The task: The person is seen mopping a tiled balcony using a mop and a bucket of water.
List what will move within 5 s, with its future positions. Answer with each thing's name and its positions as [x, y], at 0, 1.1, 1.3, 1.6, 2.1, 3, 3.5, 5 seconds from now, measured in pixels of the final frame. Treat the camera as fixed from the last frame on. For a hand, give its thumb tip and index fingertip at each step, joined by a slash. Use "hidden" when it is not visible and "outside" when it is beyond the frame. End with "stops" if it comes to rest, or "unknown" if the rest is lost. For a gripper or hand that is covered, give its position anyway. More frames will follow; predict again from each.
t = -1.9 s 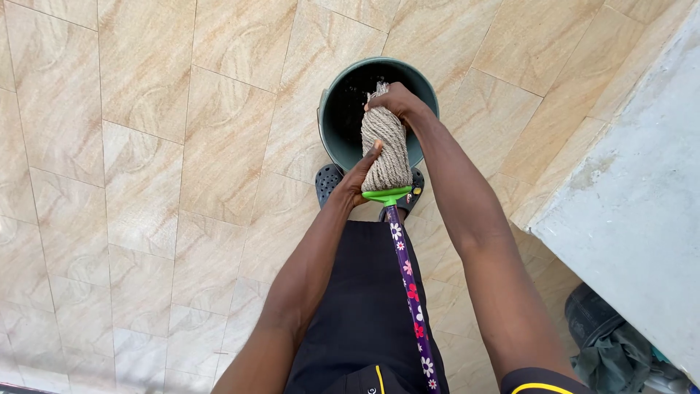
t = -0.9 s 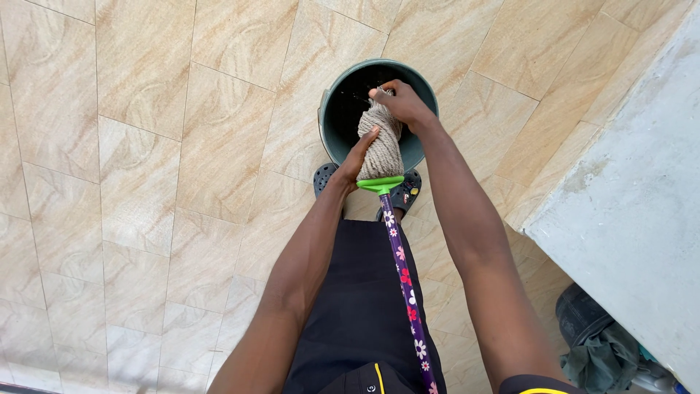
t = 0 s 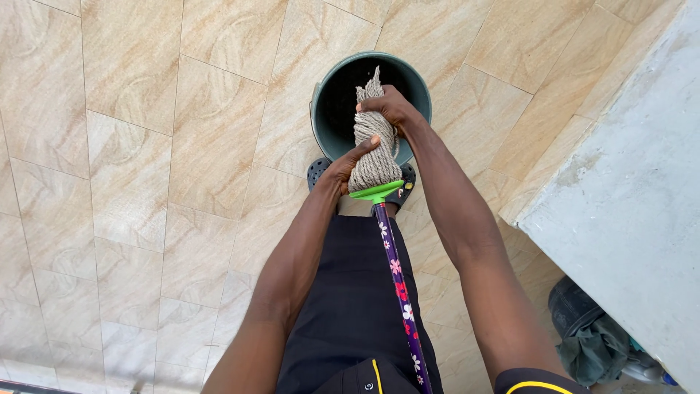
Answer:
left hand: [374, 139]/[388, 148] [389, 150]/[378, 142] [387, 155]/[381, 147] [391, 152]/[381, 148] [395, 148]/[357, 145] [363, 139]/[384, 142] [385, 136]/[374, 135] [360, 131]/[379, 136]
right hand: [360, 105]/[360, 99] [356, 91]/[371, 107] [367, 98]/[365, 94] [350, 104]/[368, 109] [362, 101]/[371, 105] [409, 104]/[357, 101] [356, 112]/[358, 102] [380, 81]/[362, 100]

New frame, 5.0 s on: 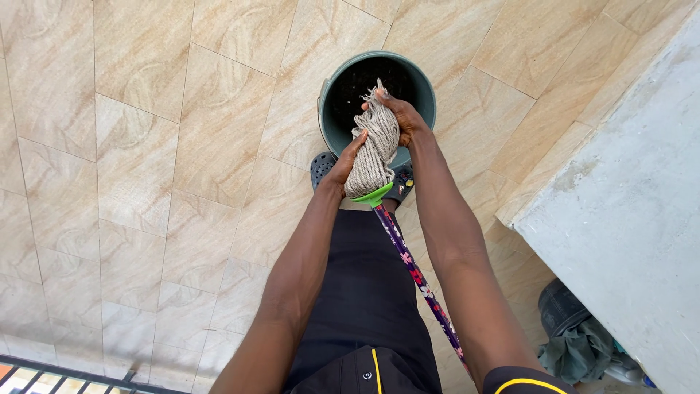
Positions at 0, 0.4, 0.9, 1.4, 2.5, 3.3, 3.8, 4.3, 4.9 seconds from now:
string mop with purple floral handle: [382, 216] [387, 213] [386, 213] [390, 215] [282, 225] [167, 302] [55, 337] [83, 282] outside
left hand: [364, 130]/[383, 135] [374, 128]/[393, 140] [372, 128]/[373, 148] [378, 131]/[371, 148] [221, 214]/[250, 194] [143, 269]/[146, 258] [40, 335]/[43, 328] [109, 256]/[94, 248] outside
right hand: [387, 82]/[368, 99] [369, 104]/[377, 105] [371, 106]/[380, 108] [381, 110]/[382, 112] [306, 247]/[297, 221] [162, 358]/[148, 328] [55, 359]/[41, 336] [94, 292]/[96, 270] outside

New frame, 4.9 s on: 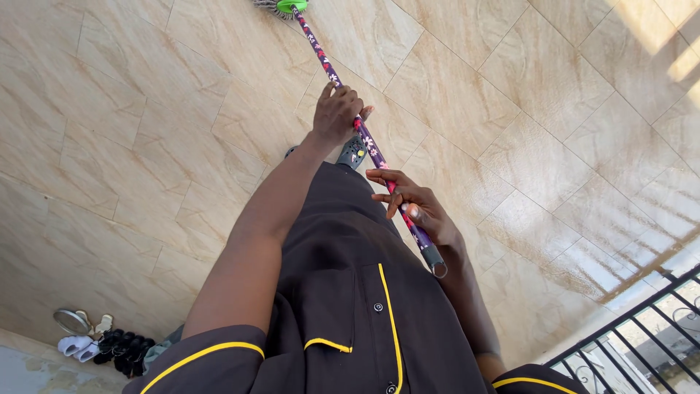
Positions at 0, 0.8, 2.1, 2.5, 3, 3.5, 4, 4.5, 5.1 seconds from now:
string mop with purple floral handle: [341, 94] [262, 37] outside outside outside outside outside outside outside
left hand: [369, 107]/[355, 111] [281, 10]/[263, 11] outside outside outside outside outside outside outside
right hand: [412, 210]/[387, 218] [269, 89]/[286, 110] outside outside outside outside unknown

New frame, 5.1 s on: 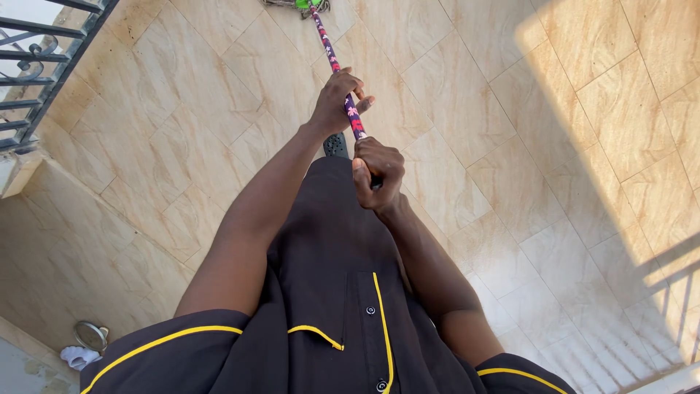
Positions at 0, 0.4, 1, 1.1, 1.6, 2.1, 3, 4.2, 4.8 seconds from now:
string mop with purple floral handle: [336, 68] [463, 189] [504, 261] [500, 260] [470, 300] [454, 349] [517, 351] [516, 295] [521, 229]
left hand: [375, 101]/[358, 98] [469, 203]/[449, 202] [489, 262]/[466, 254] [483, 259]/[461, 251] [463, 304]/[453, 293] [450, 343]/[432, 336] [507, 334]/[484, 330] [502, 281]/[482, 279] [509, 226]/[493, 221]
right hand: [359, 159]/[369, 175] [486, 301]/[487, 318] [523, 391]/[506, 387] [500, 380]/[488, 380] [459, 386]/[450, 382] outside outside outside/[514, 390] [523, 301]/[517, 308]

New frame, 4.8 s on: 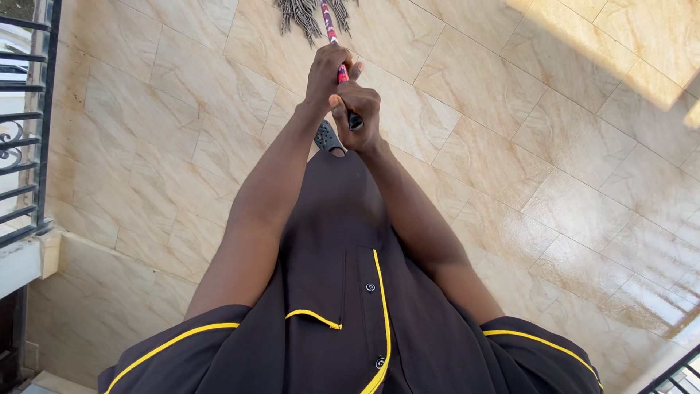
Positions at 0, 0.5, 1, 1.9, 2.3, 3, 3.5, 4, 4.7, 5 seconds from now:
string mop with purple floral handle: [332, 39] [318, 26] outside outside outside outside outside outside outside outside
left hand: [362, 64]/[346, 68] [352, 64]/[333, 70] [331, 35]/[322, 34] outside outside outside outside outside outside outside
right hand: [334, 97]/[348, 115] [308, 104]/[325, 120] [269, 65]/[288, 84] outside outside outside outside outside outside unknown

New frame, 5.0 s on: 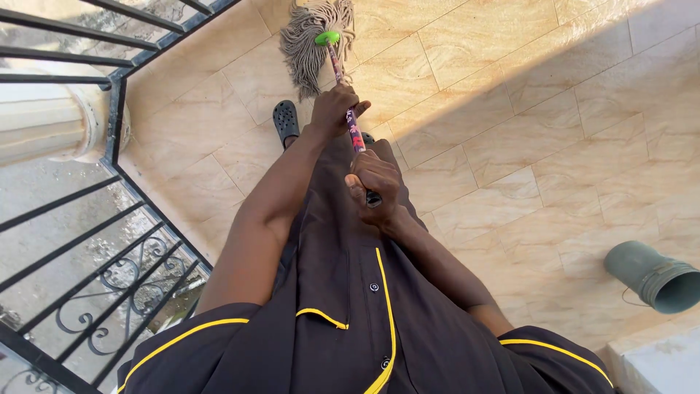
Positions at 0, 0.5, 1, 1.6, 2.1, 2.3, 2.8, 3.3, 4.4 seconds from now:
string mop with purple floral handle: [340, 80] outside outside outside [251, 57] [272, 71] [343, 96] [297, 146] [300, 243]
left hand: [371, 104]/[349, 112] [328, 58]/[307, 52] [310, 49]/[292, 56] [310, 47]/[287, 41] [300, 87]/[273, 92] [313, 95]/[300, 101] [349, 135]/[340, 121] [318, 171]/[297, 164] [306, 256]/[289, 242]
right hand: [351, 170]/[360, 184] [280, 84]/[289, 106] [249, 72]/[266, 99] [216, 74]/[243, 100] [246, 128]/[271, 140] [254, 150]/[281, 163] [285, 176]/[303, 193] [244, 228]/[259, 241] [246, 329]/[244, 335]

